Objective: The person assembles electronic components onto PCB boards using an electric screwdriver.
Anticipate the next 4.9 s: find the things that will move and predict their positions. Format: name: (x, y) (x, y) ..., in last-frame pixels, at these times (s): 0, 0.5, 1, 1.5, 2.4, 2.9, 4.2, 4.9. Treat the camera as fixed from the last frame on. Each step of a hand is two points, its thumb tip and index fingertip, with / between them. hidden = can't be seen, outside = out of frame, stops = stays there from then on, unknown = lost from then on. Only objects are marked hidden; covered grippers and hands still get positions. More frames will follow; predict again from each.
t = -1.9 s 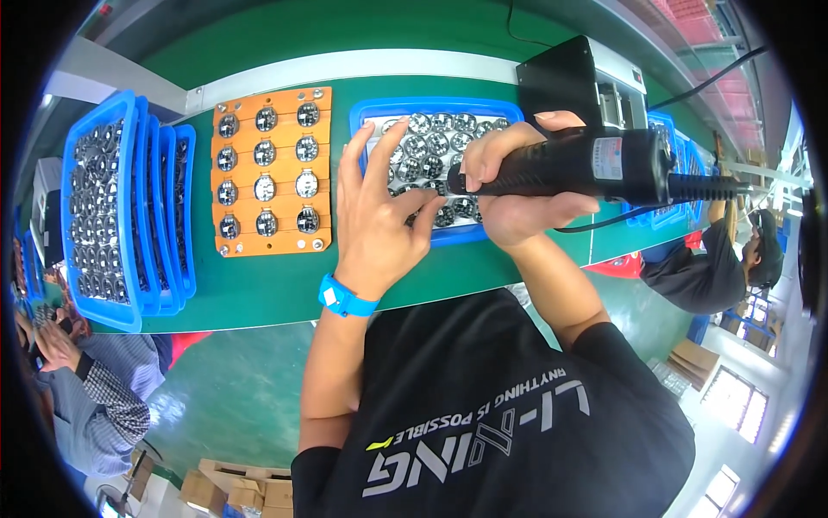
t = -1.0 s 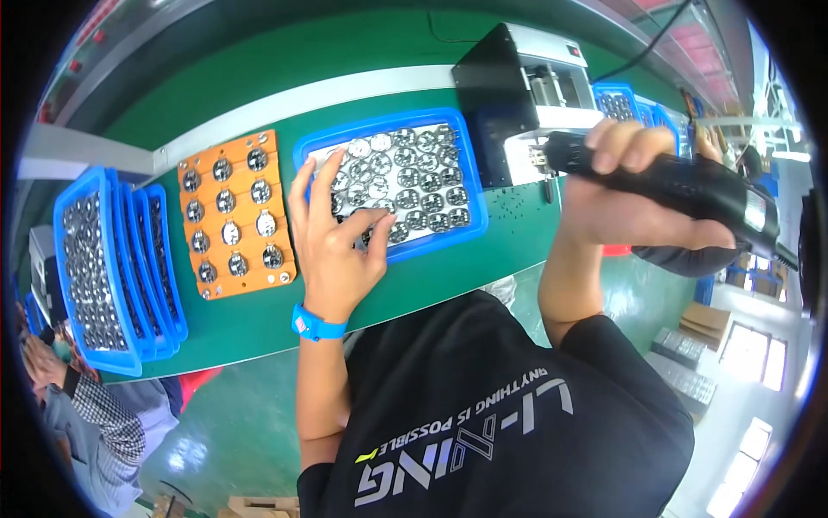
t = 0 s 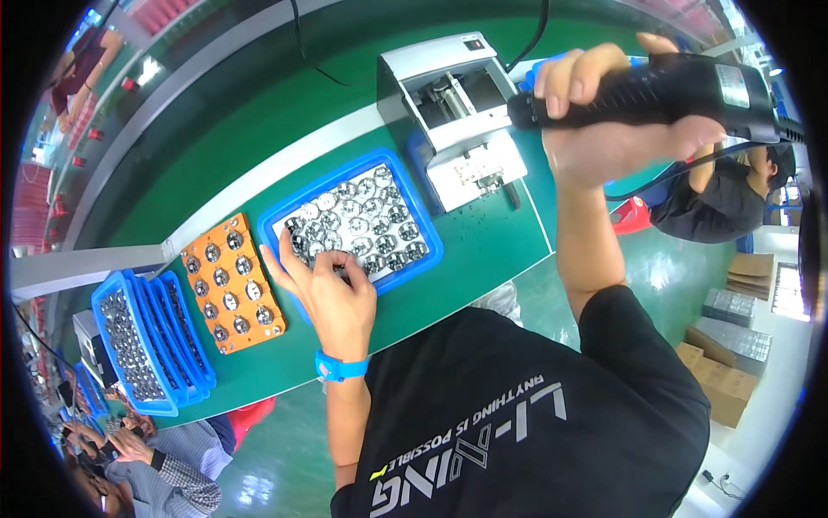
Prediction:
black electric screwdriver: (647, 97) (608, 125) (580, 125) (601, 151) (378, 221) (368, 236) (592, 140) (393, 203)
left hand: (344, 263)/(343, 263) (347, 263)/(345, 265) (345, 256)/(343, 260) (397, 118)/(398, 105) (349, 269)/(343, 262) (349, 269)/(344, 262) (343, 282)/(333, 265) (357, 290)/(332, 261)
right hand: (719, 170)/(639, 31) (670, 159)/(576, 76) (616, 162)/(535, 99) (673, 175)/(583, 99) (447, 268)/(342, 170) (430, 293)/(338, 188) (648, 170)/(573, 89) (480, 236)/(352, 148)

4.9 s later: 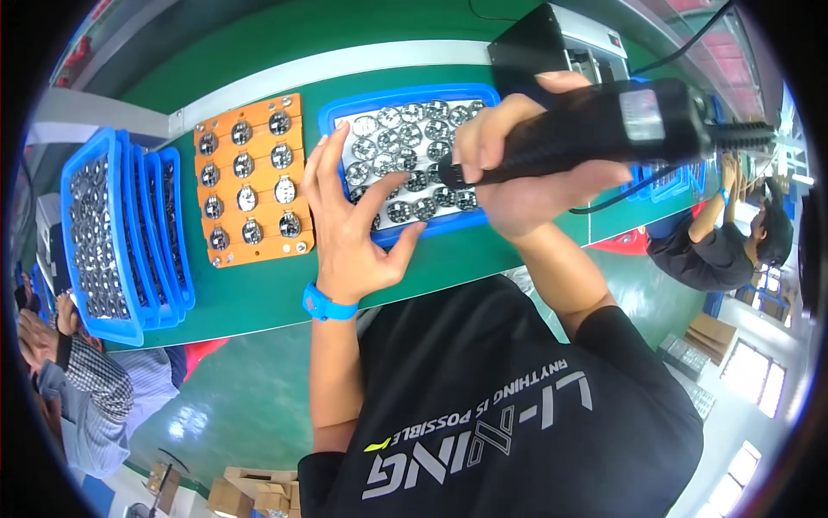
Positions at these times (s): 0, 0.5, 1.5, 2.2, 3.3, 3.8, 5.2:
black electric screwdriver: (576, 135) (519, 124) (663, 159) (673, 156) (493, 169) (497, 172) (690, 167)
left hand: (418, 220)/(402, 179) (414, 217)/(401, 188) (401, 215)/(394, 189) (385, 213)/(378, 191) (388, 204)/(385, 199) (389, 203)/(385, 200) (387, 201)/(391, 194)
right hand: (652, 198)/(545, 64) (563, 162)/(472, 72) (720, 211)/(658, 75) (719, 190)/(668, 110) (554, 261)/(475, 96) (554, 267)/(474, 108) (724, 206)/(689, 128)

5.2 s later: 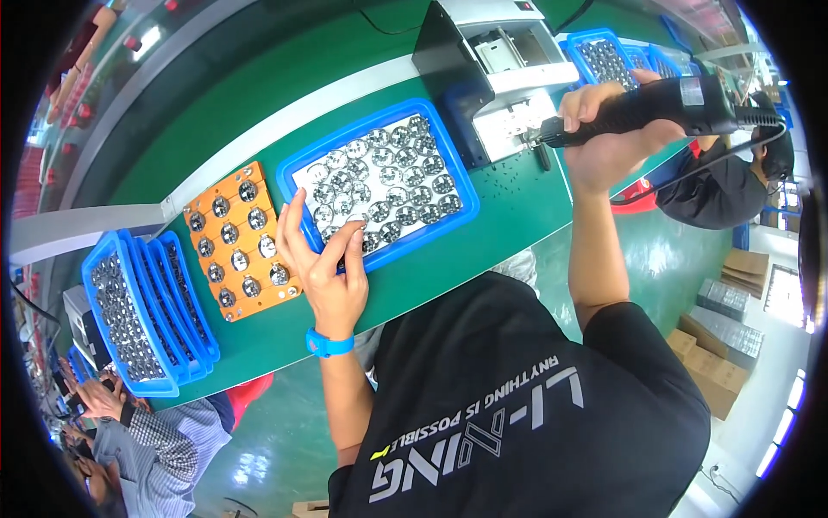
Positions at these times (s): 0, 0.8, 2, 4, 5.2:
black electric screwdriver: (639, 110) (425, 162) (545, 157) (370, 228) (645, 120)
left hand: (356, 233)/(358, 227) (361, 254)/(350, 226) (347, 239)/(338, 227) (342, 241)/(338, 235) (329, 249)/(330, 239)
right hand: (689, 141)/(629, 67) (516, 181)/(381, 103) (585, 245)/(458, 64) (448, 297)/(333, 178) (696, 153)/(637, 68)

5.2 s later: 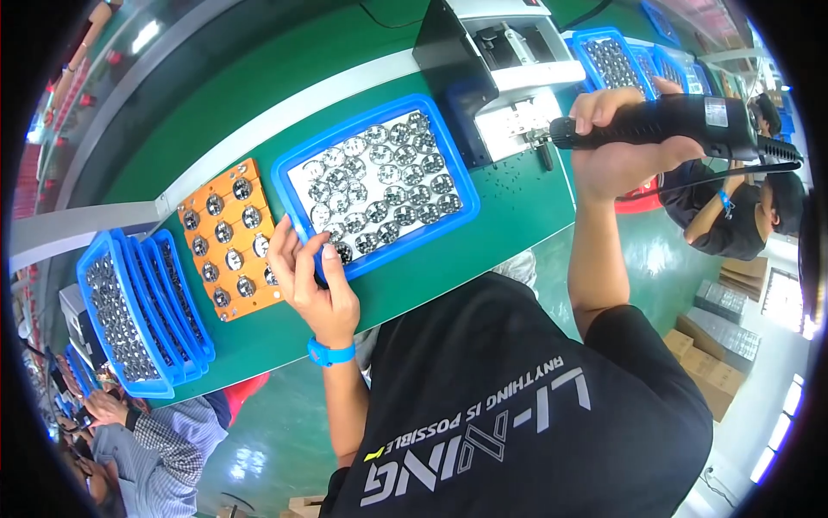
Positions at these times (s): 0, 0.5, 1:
black electric screwdriver: (655, 124) (625, 130) (625, 95)
right hand: (706, 161)/(647, 70) (680, 156)/(620, 83) (680, 108)/(608, 55)

